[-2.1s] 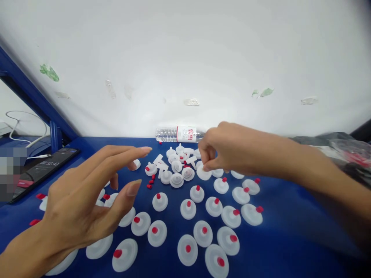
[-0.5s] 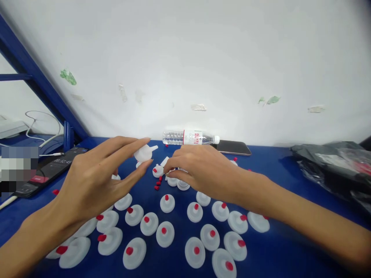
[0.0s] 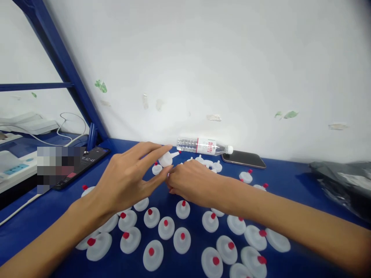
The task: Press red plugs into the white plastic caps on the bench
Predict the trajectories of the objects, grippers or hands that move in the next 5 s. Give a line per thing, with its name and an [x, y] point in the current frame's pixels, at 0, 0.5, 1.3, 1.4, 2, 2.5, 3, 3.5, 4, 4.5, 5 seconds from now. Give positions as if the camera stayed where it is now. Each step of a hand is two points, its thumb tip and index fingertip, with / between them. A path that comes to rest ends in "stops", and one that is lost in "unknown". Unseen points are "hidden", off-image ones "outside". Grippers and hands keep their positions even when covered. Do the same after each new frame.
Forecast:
white plastic cap: [166, 159] [163, 158] [180, 162] [191, 154] [239, 170] [235, 172] stops
white plastic cap: hidden hidden hidden hidden [219, 166] [219, 166] [221, 162] [181, 169] [174, 164] stops
small red plug: hidden hidden [181, 150] [187, 143] hidden hidden [234, 166] stops
left hand: [166, 165]/[171, 148] [168, 163]/[171, 147] [174, 170]/[177, 156] [170, 169]/[175, 150] [166, 164]/[175, 155] [164, 168]/[174, 162] [169, 168]/[180, 162] [176, 173]/[186, 158] [174, 170]/[181, 151] stops
right hand: [174, 188]/[178, 193] [178, 144]/[178, 137] [173, 157]/[170, 153] [182, 152]/[179, 149] [231, 166]/[231, 164] [228, 168]/[228, 165] [222, 159]/[223, 159] [189, 156]/[187, 162] [207, 167]/[203, 167] [217, 162]/[213, 166] [211, 176]/[213, 172]

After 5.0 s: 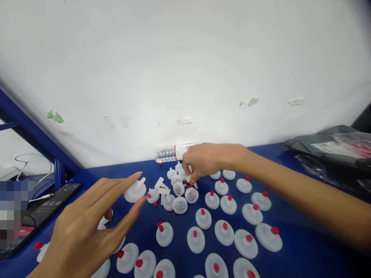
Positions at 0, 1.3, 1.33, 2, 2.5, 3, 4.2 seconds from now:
white plastic cap: [135, 191] [135, 190] [135, 190] [135, 190] [135, 192] [185, 168] hidden
white plastic cap: [194, 180] [194, 180] [194, 180] [194, 180] [194, 180] [194, 180] [198, 174]
right hand: [193, 185]/[194, 179] [206, 165]/[203, 160] [205, 165]/[203, 160] [166, 170]/[167, 168] [141, 189]/[143, 187] [187, 165]/[189, 166] [203, 176]/[204, 172]

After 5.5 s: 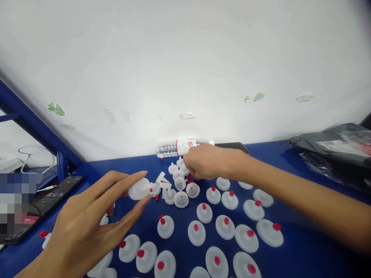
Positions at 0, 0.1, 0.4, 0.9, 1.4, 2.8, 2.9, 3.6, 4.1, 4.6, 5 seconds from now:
white plastic cap: [140, 189] [140, 189] [140, 188] [142, 191] [172, 173] [205, 181] stops
white plastic cap: hidden hidden hidden hidden hidden [189, 163] [188, 158] [143, 143] [140, 145] [157, 162] [162, 165]
left hand: [141, 195]/[148, 172] [143, 195]/[148, 174] [145, 193]/[145, 175] [148, 197]/[151, 178] [143, 197]/[143, 167] [121, 115]/[127, 125] [123, 121]/[130, 128] [138, 143]/[150, 138] [137, 142]/[146, 142] [152, 161]/[156, 164] [157, 168]/[162, 169]
right hand: [205, 171]/[197, 176] [204, 170]/[199, 175] [169, 182]/[165, 172] [154, 191]/[148, 179] [183, 171]/[176, 171] [190, 163]/[193, 161] [191, 158]/[195, 161] [188, 162]/[185, 168] [194, 182]/[197, 187] [195, 178]/[197, 182] [174, 152]/[176, 160]

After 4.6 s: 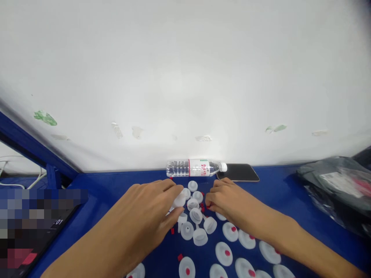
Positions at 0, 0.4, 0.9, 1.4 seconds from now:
white plastic cap: [180, 199] [183, 200] [181, 208] [181, 209]
left hand: [176, 202]/[177, 200] [180, 207]/[182, 204] [180, 211]/[178, 214] [179, 212]/[176, 219]
right hand: [210, 206]/[212, 212] [203, 197]/[203, 203] [216, 193]/[216, 199] [222, 193]/[222, 201]

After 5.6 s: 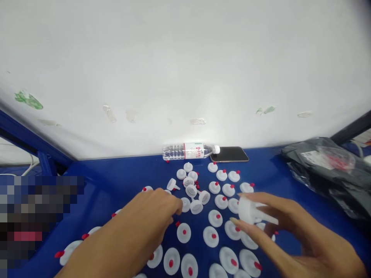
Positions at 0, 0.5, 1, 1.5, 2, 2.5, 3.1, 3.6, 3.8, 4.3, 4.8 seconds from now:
white plastic cap: [248, 210] [235, 201] [227, 209] [229, 217] [174, 221] [172, 221] stops
white plastic cap: [204, 198] [204, 198] [204, 198] [204, 198] [204, 198] [205, 196] [201, 205] [203, 207] [204, 208] [205, 207] [205, 215]
small red plug: hidden hidden [205, 201] hidden hidden hidden [168, 219] [168, 219] [168, 219] [168, 219] hidden
small red plug: hidden hidden hidden hidden hidden hidden hidden hidden [175, 196] [168, 179] hidden
left hand: [168, 215]/[179, 222] [164, 226]/[180, 230] [201, 201]/[209, 209] [211, 212]/[217, 232] [163, 223]/[169, 224] [169, 222]/[169, 212] [162, 199]/[168, 206] [166, 197]/[171, 201] [168, 195]/[171, 200] [170, 179]/[172, 185] [198, 186]/[198, 194]
right hand: [242, 218]/[248, 199] [233, 204]/[228, 188] [225, 216]/[217, 195] [226, 231]/[222, 205] [233, 208]/[223, 202] [215, 228]/[203, 195] [215, 234]/[197, 208] [215, 235]/[199, 211] [216, 233]/[198, 211] [217, 232]/[204, 214] [228, 277]/[209, 217]

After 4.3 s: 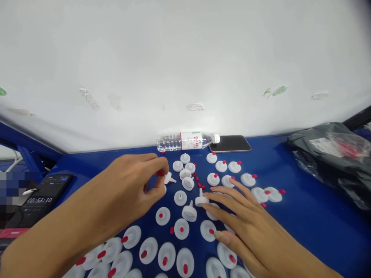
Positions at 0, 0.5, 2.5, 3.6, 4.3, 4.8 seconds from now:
white plastic cap: [202, 200] [201, 212] hidden hidden hidden hidden
white plastic cap: [189, 213] [189, 213] [189, 213] [201, 210] [210, 223] [219, 221]
small red plug: hidden hidden hidden [172, 189] [195, 193] [200, 190]
left hand: [161, 174]/[164, 180] [192, 182]/[193, 191] [150, 220]/[160, 224] [171, 192]/[171, 197] [207, 201]/[203, 197] [212, 196]/[207, 191]
right hand: [214, 229]/[200, 209] outside/[205, 217] [207, 244]/[187, 217] [231, 231]/[207, 214] [233, 257]/[213, 235] unknown

